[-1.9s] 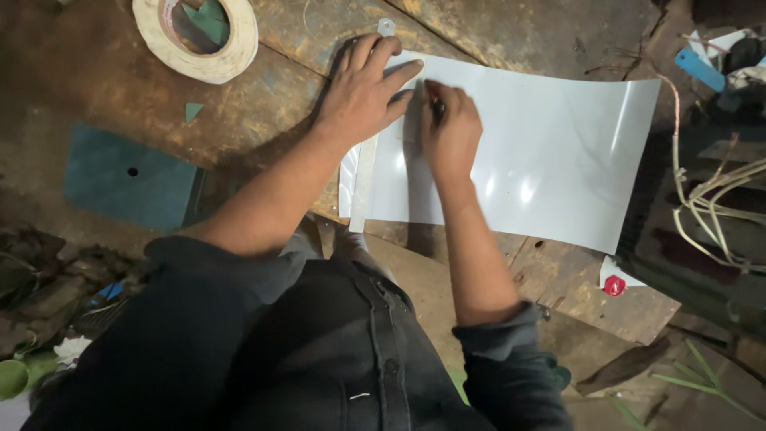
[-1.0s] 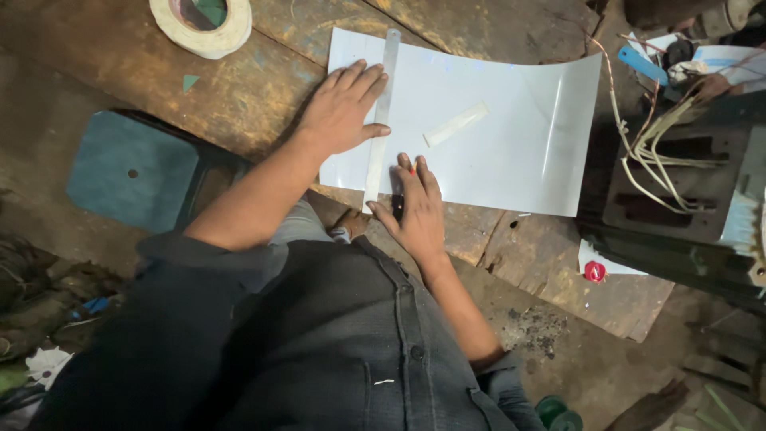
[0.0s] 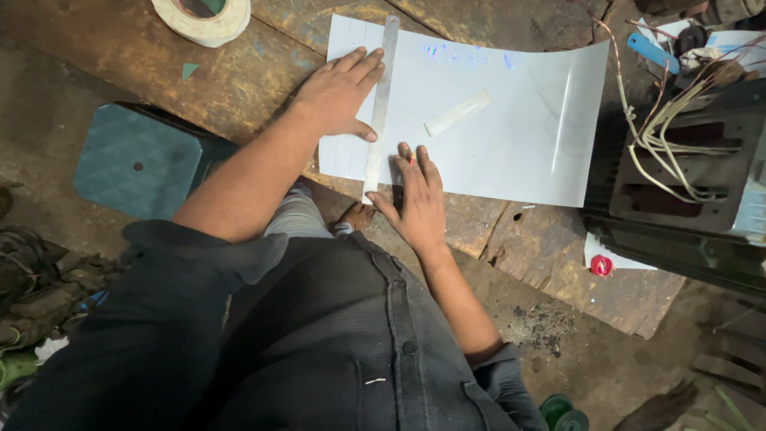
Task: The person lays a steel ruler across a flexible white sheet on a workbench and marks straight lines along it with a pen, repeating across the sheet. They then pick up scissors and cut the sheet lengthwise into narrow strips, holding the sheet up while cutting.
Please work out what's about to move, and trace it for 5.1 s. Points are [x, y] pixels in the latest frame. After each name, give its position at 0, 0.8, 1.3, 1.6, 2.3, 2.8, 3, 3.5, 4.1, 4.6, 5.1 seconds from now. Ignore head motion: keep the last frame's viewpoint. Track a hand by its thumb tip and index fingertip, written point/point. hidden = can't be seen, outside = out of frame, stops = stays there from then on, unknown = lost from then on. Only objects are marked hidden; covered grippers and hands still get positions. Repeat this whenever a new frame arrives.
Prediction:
steel ruler: [381, 109] [381, 108] [382, 107] [383, 108] [386, 108] [388, 109] [388, 108] [392, 108] [361, 109] stops
red pen: [413, 162] [412, 162] [416, 162] [417, 162] [405, 152] [408, 153] [413, 70] [423, 202] [394, 199] [416, 210] [411, 205]
small off-white strip: [458, 114] [458, 114] [458, 114] [458, 114] [458, 114] [458, 114] [458, 114] [458, 114] [381, 187] [373, 193] [375, 193]
left hand: [370, 141]/[379, 64] [372, 143]/[382, 61] [372, 149]/[382, 61] [372, 149]/[382, 61] [376, 150]/[387, 61] [379, 155]/[389, 68] [378, 156]/[388, 71] [381, 154]/[390, 73] [374, 195]/[385, 166] [372, 199]/[379, 171] [373, 206]/[381, 176]
right hand: [370, 195]/[398, 158] [372, 194]/[401, 158] [374, 194]/[402, 157] [373, 195]/[403, 156] [400, 150]/[402, 148] [397, 146]/[398, 130] [404, 50]/[404, 38] [417, 183]/[420, 176] [401, 221]/[388, 192] [406, 205]/[410, 186] [402, 201]/[407, 191]

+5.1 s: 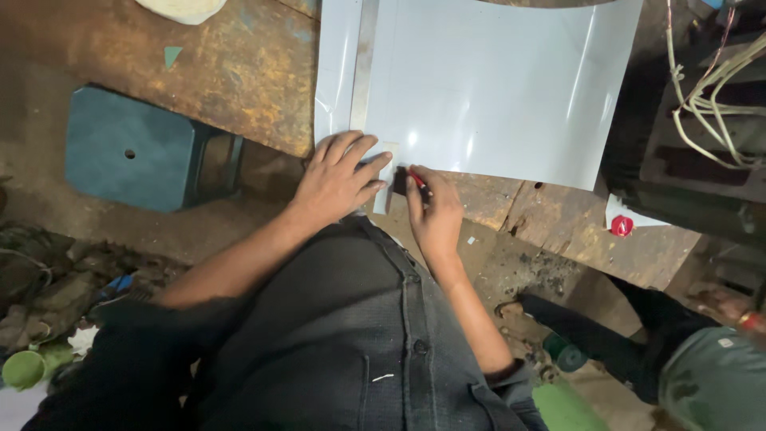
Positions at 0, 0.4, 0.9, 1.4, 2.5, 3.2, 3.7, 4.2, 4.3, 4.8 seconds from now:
steel ruler: [361, 90] [361, 90] [361, 90] [361, 90] [361, 90] [364, 85] [397, 76] stops
red pen: [420, 183] [402, 189] [438, 146] [435, 125] [420, 46] [453, 126] [432, 127] [428, 122] stops
small off-white strip: [387, 180] [388, 177] [388, 157] [400, 36] [402, 43] [486, 76] stops
left hand: [380, 187]/[387, 155] [376, 191]/[386, 157] [382, 171]/[392, 137] [395, 51]/[403, 15] [394, 54]/[401, 16] [366, 106]/[369, 51] [391, 102]/[391, 26] [389, 101]/[393, 12] [389, 101]/[394, 12] [384, 113]/[391, 15]
right hand: [411, 180]/[415, 168] [398, 185]/[403, 161] [433, 140]/[437, 128] [430, 119]/[433, 108] [417, 40]/[420, 16] [436, 146]/[438, 111] [391, 168]/[425, 123] [391, 163]/[422, 118] stops

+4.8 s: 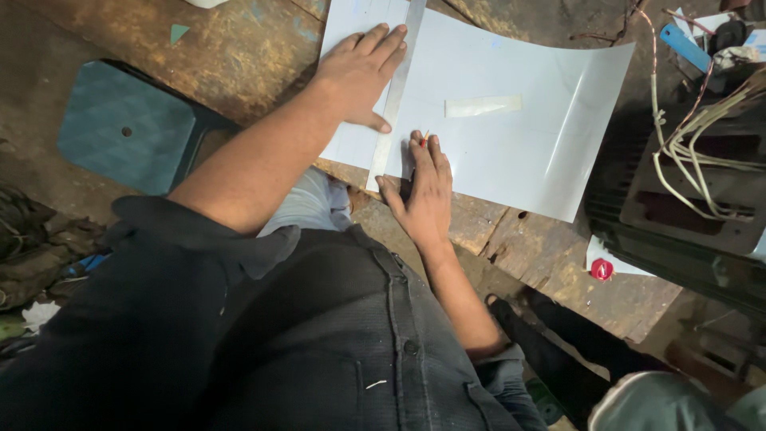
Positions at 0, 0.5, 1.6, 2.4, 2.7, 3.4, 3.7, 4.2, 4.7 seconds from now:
steel ruler: [396, 91] [396, 91] [400, 94] [399, 92] [373, 93] stops
red pen: [423, 144] [424, 143] [419, 85] [398, 158] [391, 183] [421, 198] [419, 196] [410, 184] [439, 143]
small off-white strip: [483, 105] [483, 105] [483, 105] [406, 148] [379, 188] [384, 193] [384, 193] [385, 194] [408, 100]
left hand: [384, 131]/[402, 40] [374, 144]/[400, 42] [374, 151]/[401, 55] [376, 146]/[400, 41] [371, 134]/[389, 103] [381, 191]/[395, 164] [382, 191]/[394, 165] [380, 193]/[393, 164] [405, 97]/[420, 67]
right hand: [381, 180]/[416, 142] [381, 178]/[415, 142] [416, 72]/[423, 49] [420, 179]/[417, 147] [395, 215]/[389, 185] [416, 193]/[419, 179] [411, 189]/[416, 175] [405, 184]/[408, 172] [437, 137]/[440, 123]

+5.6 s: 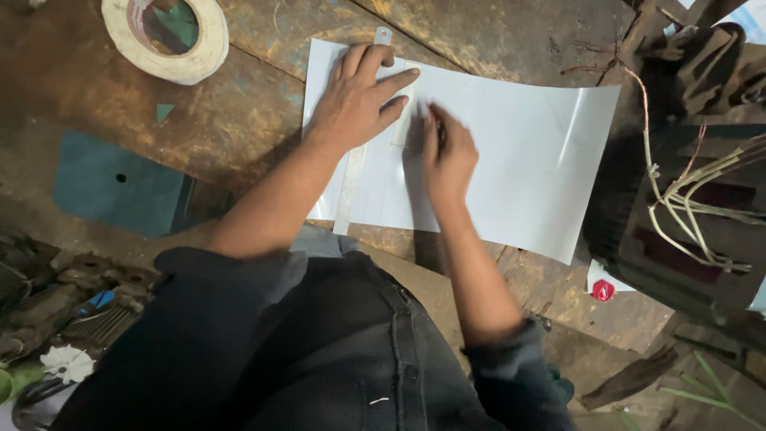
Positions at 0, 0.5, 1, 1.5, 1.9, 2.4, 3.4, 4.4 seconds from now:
steel ruler: [360, 138] [360, 138] [366, 143] [402, 141] [400, 140] [399, 141] [402, 142] [390, 137]
red pen: [438, 129] [435, 91] [439, 185] [433, 185] [432, 185] [433, 182] [398, 231] [454, 166]
small off-white strip: [405, 107] [413, 106] [466, 161] [467, 165] [467, 165] [467, 165] [467, 165] [449, 176]
left hand: [402, 103]/[414, 74] [401, 106]/[415, 74] [370, 146]/[378, 93] [399, 153]/[408, 76] [391, 160]/[407, 73] [384, 173]/[405, 73] [389, 174]/[408, 75] [373, 171]/[393, 73]
right hand: [430, 120]/[435, 105] [429, 87]/[431, 73] [426, 210]/[434, 175] [386, 223]/[427, 179] [383, 223]/[425, 177] [385, 221]/[423, 178] [397, 234]/[403, 211] [460, 193]/[459, 162]

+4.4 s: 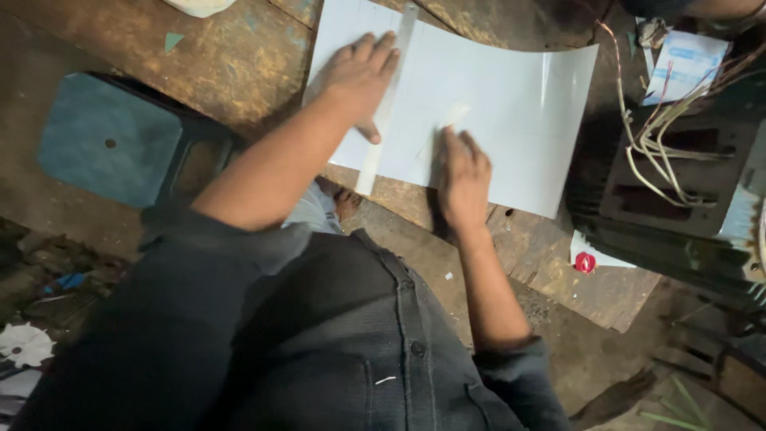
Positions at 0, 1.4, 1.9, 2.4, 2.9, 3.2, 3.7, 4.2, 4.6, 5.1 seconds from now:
steel ruler: [388, 101] [365, 103] [365, 103] [365, 103] [365, 103] [365, 103] [365, 103] [364, 99] [409, 107] [412, 106]
red pen: [446, 133] [415, 197] [406, 188] [439, 139] [439, 145] [437, 139] [433, 76] [456, 127] [438, 158] [438, 156]
small off-white strip: [443, 133] [387, 198] [389, 200] [407, 149] [416, 78] [416, 82] [418, 87] [464, 112] [464, 129] [464, 129]
left hand: [368, 142]/[392, 47] [383, 199]/[393, 169] [382, 201]/[395, 171] [402, 145]/[415, 116] [417, 71]/[429, 41] [416, 75]/[426, 44] [414, 80]/[429, 44] [366, 102]/[375, 62] [406, 119]/[417, 67] [391, 136]/[418, 55]
right hand: [451, 161]/[451, 128] [411, 194]/[414, 179] [407, 193]/[410, 177] [440, 147]/[444, 130] [440, 155]/[444, 138] [439, 145]/[441, 130] [434, 75]/[439, 59] [441, 155]/[449, 123] [391, 191]/[430, 157] [391, 189]/[430, 155]

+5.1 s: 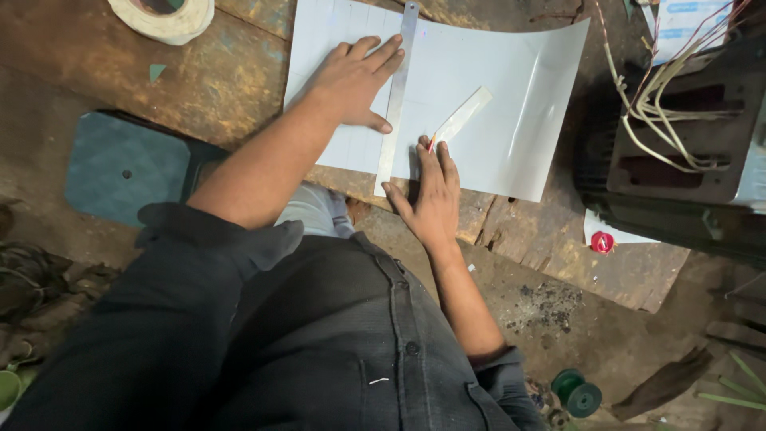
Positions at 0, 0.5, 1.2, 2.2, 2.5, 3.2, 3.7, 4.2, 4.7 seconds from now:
steel ruler: [396, 99] [397, 99] [396, 104] [398, 109] [398, 106] [398, 100] [354, 100] stops
red pen: [431, 147] [431, 147] [430, 146] [404, 170] [411, 111] [449, 138] [397, 190] [430, 197] [414, 192]
small off-white strip: [461, 116] [461, 116] [461, 116] [461, 116] [461, 116] [446, 114] [398, 194] stops
left hand: [384, 133]/[401, 47] [383, 133]/[403, 44] [382, 144]/[402, 45] [384, 148]/[400, 52] [383, 148]/[401, 57] [383, 146]/[399, 52] [372, 173]/[390, 154] [387, 199]/[396, 169] [386, 201]/[398, 169]
right hand: [388, 186]/[423, 147] [388, 184]/[422, 147] [388, 185]/[423, 146] [404, 172]/[407, 151] [409, 104]/[413, 86] [447, 160]/[449, 131] [406, 222]/[397, 192] [429, 209]/[433, 184] [412, 192]/[419, 178]

